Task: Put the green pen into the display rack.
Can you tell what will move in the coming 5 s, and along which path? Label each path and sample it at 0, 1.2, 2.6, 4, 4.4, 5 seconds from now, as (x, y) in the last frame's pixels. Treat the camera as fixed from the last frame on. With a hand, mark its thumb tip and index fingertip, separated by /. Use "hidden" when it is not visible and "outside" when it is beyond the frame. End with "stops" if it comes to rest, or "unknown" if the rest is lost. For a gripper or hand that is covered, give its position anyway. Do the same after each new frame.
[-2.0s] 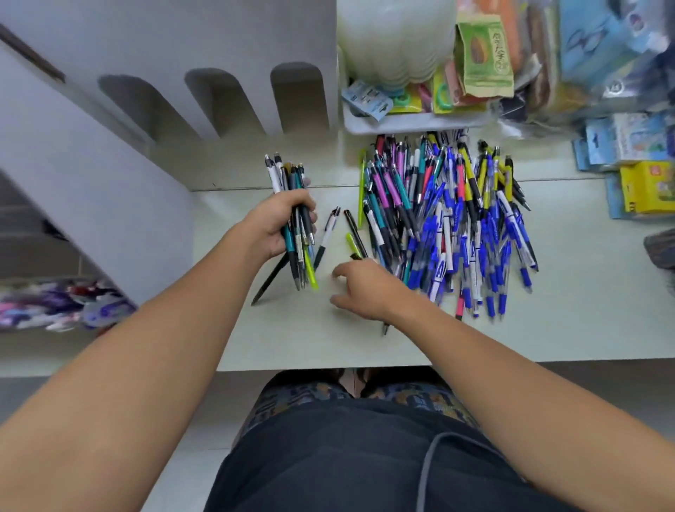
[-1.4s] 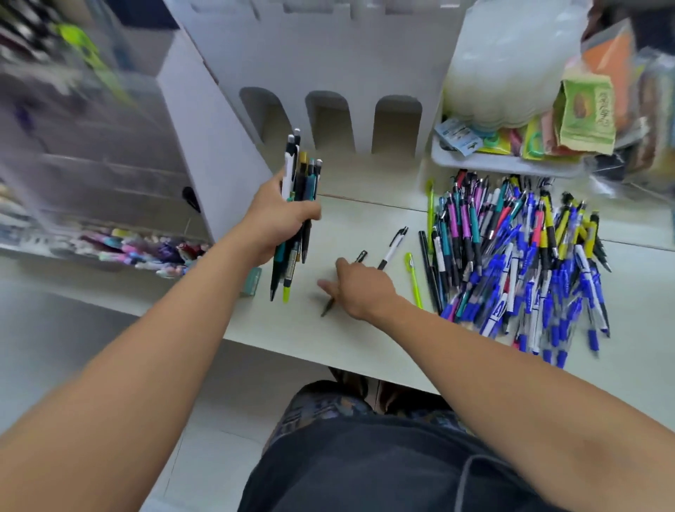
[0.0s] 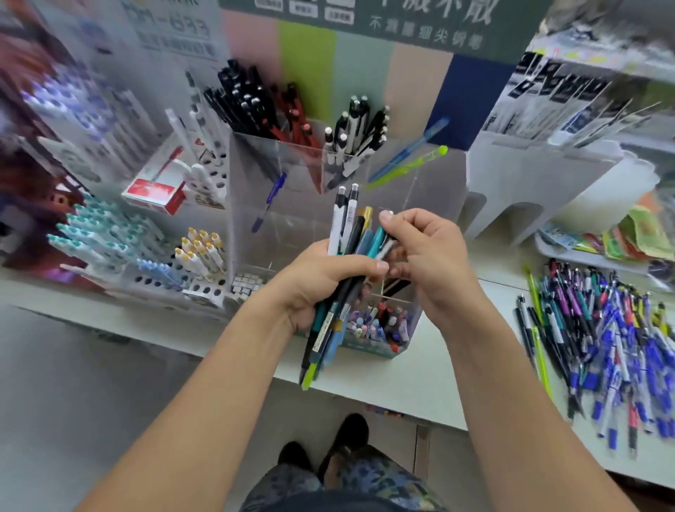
bunch of assorted pens: (340, 280) (276, 193) (315, 179) (245, 200) (323, 209) (315, 211)
lime green pen: (311, 372) hidden (361, 197) (408, 160) (408, 160) (403, 151)
teal and black pen: (374, 245) (357, 303) (405, 278) (502, 151) (459, 161) hidden
translucent blue pen: (337, 336) (315, 228) (322, 146) (267, 160) (356, 163) (339, 175)
mustard yellow pen: (364, 224) (238, 145) (307, 135) (253, 152) (344, 153) (331, 160)
white and black pens: (342, 220) (230, 158) (291, 144) (231, 157) (322, 156) (311, 163)
left hand: (388, 272)/(385, 259) (295, 163)/(280, 157) (356, 170)/(346, 164) (285, 206)/(287, 188) (363, 217)/(367, 197) (352, 221)/(354, 203)
right hand: (377, 215)/(383, 234) (311, 254)/(312, 269) (362, 236)/(354, 238) (571, 83)/(513, 124) (463, 142)/(481, 130) (414, 143)/(415, 151)

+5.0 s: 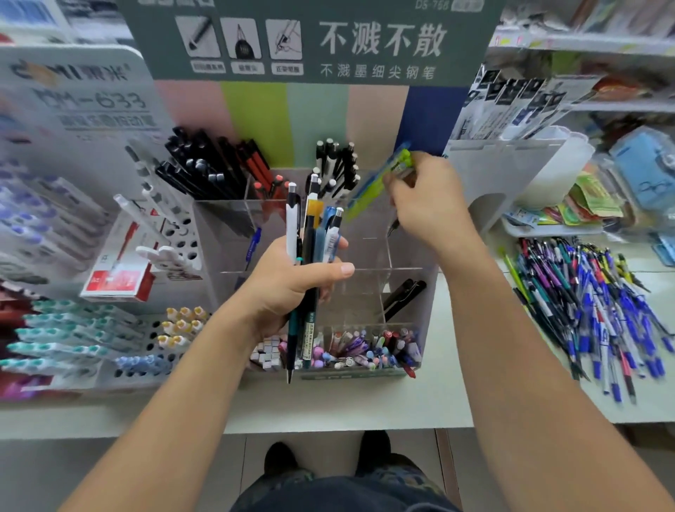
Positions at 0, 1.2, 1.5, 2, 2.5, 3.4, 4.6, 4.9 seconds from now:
bunch of assorted pens: (309, 269) (304, 290) (299, 291) (171, 322) (182, 333) (232, 332) (273, 248) (270, 255)
lime green pen: (378, 184) (346, 188) stops
dark navy pen: hidden (290, 322) (280, 313) (232, 292) (159, 318) stops
translucent blue pen: (325, 227) (323, 251) (304, 336) (189, 352) (203, 360) (293, 326) (395, 152) (372, 169)
mustard yellow pen: (313, 214) (313, 241) (299, 243) (157, 271) (169, 284) (230, 287) (273, 200) (265, 200)
white and black pens: (293, 222) (302, 242) (287, 245) (141, 280) (158, 291) (215, 292) (256, 204) (246, 204)
left hand: (351, 272)/(346, 250) (355, 299)/(350, 267) (337, 275)/(329, 277) (209, 295)/(213, 290) (219, 316)/(227, 300) (266, 308)/(277, 298) (309, 228)/(315, 221) (307, 226)/(315, 216)
right hand: (386, 173)/(389, 181) (319, 269)/(334, 248) (335, 256)/(331, 245) (309, 261)/(302, 251) (237, 282)/(229, 284) (286, 273)/(275, 263) (409, 108)/(414, 106) (359, 156)/(376, 154)

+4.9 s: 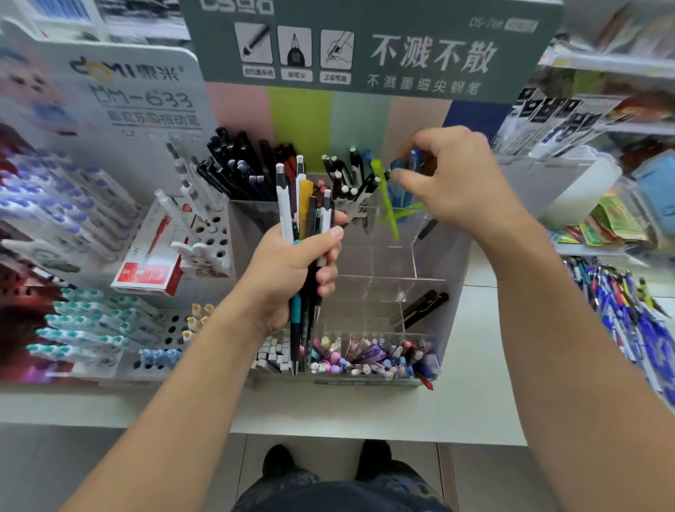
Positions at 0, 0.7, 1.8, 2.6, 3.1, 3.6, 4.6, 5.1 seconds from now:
bunch of assorted pens: (304, 259) (296, 262) (296, 289) (295, 284) (294, 294) (279, 319) (282, 297) (311, 261)
translucent blue pen: (406, 179) (400, 175) (378, 160) stops
mustard yellow pen: (305, 204) (294, 206) (310, 243) (408, 172) (396, 167) stops
white and black pens: (285, 207) (275, 209) (296, 244) (295, 235) (298, 244) (379, 249) (438, 154) (398, 114)
left hand: (342, 232)/(351, 223) (334, 230)/(341, 219) (339, 283)/(326, 272) (339, 274)/(322, 274) (345, 289)/(323, 278) (323, 308)/(311, 301) (327, 257)/(329, 258) (358, 238)/(363, 196)
right hand: (396, 166)/(411, 164) (401, 158)/(406, 158) (314, 245)/(329, 242) (413, 158)/(409, 147) (376, 195)/(381, 210) (371, 201)/(360, 212) (458, 83)/(439, 112) (422, 72)/(411, 91)

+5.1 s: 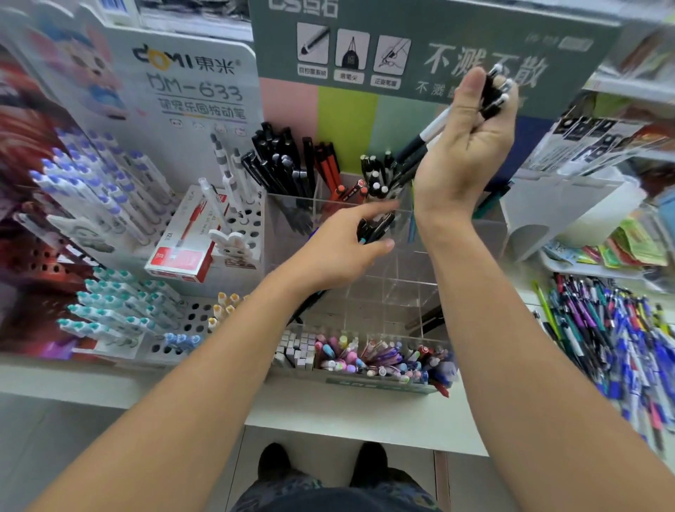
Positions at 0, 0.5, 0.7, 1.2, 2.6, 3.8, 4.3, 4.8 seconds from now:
bunch of assorted pens: (343, 259) (317, 256) (315, 257) (305, 285) (342, 256) (350, 294) (368, 307) (367, 283)
white and black pens: (448, 121) (389, 165) (383, 168) (383, 178) (387, 191) stops
teal and black pen: hidden hidden hidden (297, 297) (346, 268) (438, 256) (412, 231) (565, 191)
left hand: (391, 240)/(399, 199) (359, 224)/(366, 209) (357, 225)/(357, 217) (313, 195)/(346, 234) (323, 205)/(330, 215) (356, 258)/(368, 243) (383, 287)/(411, 243) (380, 265)/(409, 246)
right hand: (477, 82)/(464, 100) (361, 152)/(394, 165) (379, 153)/(388, 129) (381, 149)/(388, 143) (355, 291)/(365, 305) (421, 279)/(421, 288) (403, 260)/(399, 255) (586, 181)/(586, 174)

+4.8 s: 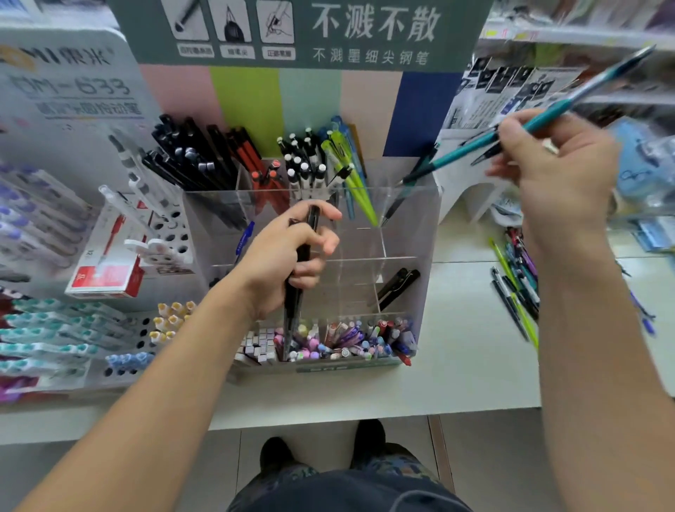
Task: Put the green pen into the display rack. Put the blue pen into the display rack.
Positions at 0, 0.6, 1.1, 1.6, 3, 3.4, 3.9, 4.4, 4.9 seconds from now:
bunch of assorted pens: (299, 269) (299, 273) (302, 274) (276, 277) (208, 159) (213, 160) (196, 155) stops
teal and black pen: (475, 145) (432, 162) (414, 177) (408, 171) (408, 171) (408, 171) hidden hidden hidden
left hand: (315, 249)/(340, 224) (303, 214)/(320, 214) (235, 179)/(347, 226) (193, 179)/(324, 210) (178, 182)/(157, 124) (210, 174)/(172, 118) (281, 203)/(260, 181) (543, 294)/(536, 285) (579, 327)/(508, 312)
right hand: (495, 132)/(493, 125) (435, 136)/(445, 128) (430, 154)/(427, 144) (250, 238)/(255, 231) (166, 128)/(176, 125) (207, 136)/(202, 112) (411, 181)/(404, 169) (579, 334)/(586, 321) (587, 353)/(611, 357)

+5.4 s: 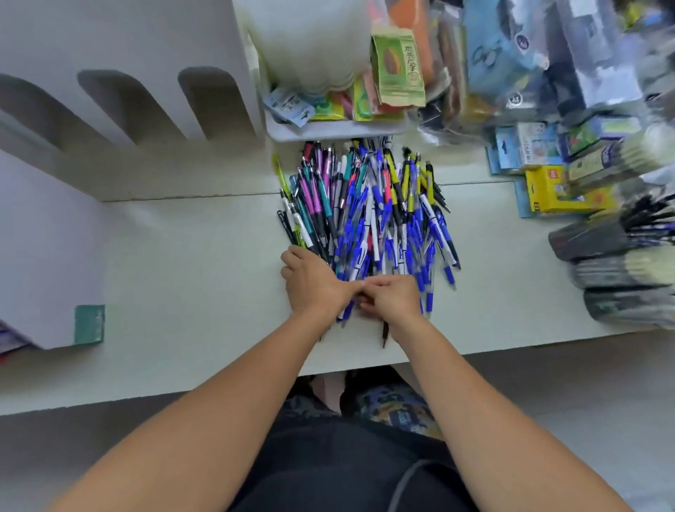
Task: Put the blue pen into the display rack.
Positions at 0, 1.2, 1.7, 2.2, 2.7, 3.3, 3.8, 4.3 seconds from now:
bunch of mostly blue pens: (343, 269) (279, 284) (255, 272) (277, 247) (277, 267) (190, 325) outside outside
left hand: (366, 280)/(298, 251) (290, 305)/(290, 299) (277, 297)/(289, 287) (303, 267)/(302, 255) (310, 279)/(305, 269) (230, 313)/(226, 307) outside outside
right hand: (363, 287)/(359, 289) (347, 273)/(345, 285) (301, 223)/(302, 246) (303, 188)/(297, 198) (291, 203)/(289, 226) (191, 258)/(194, 271) outside outside

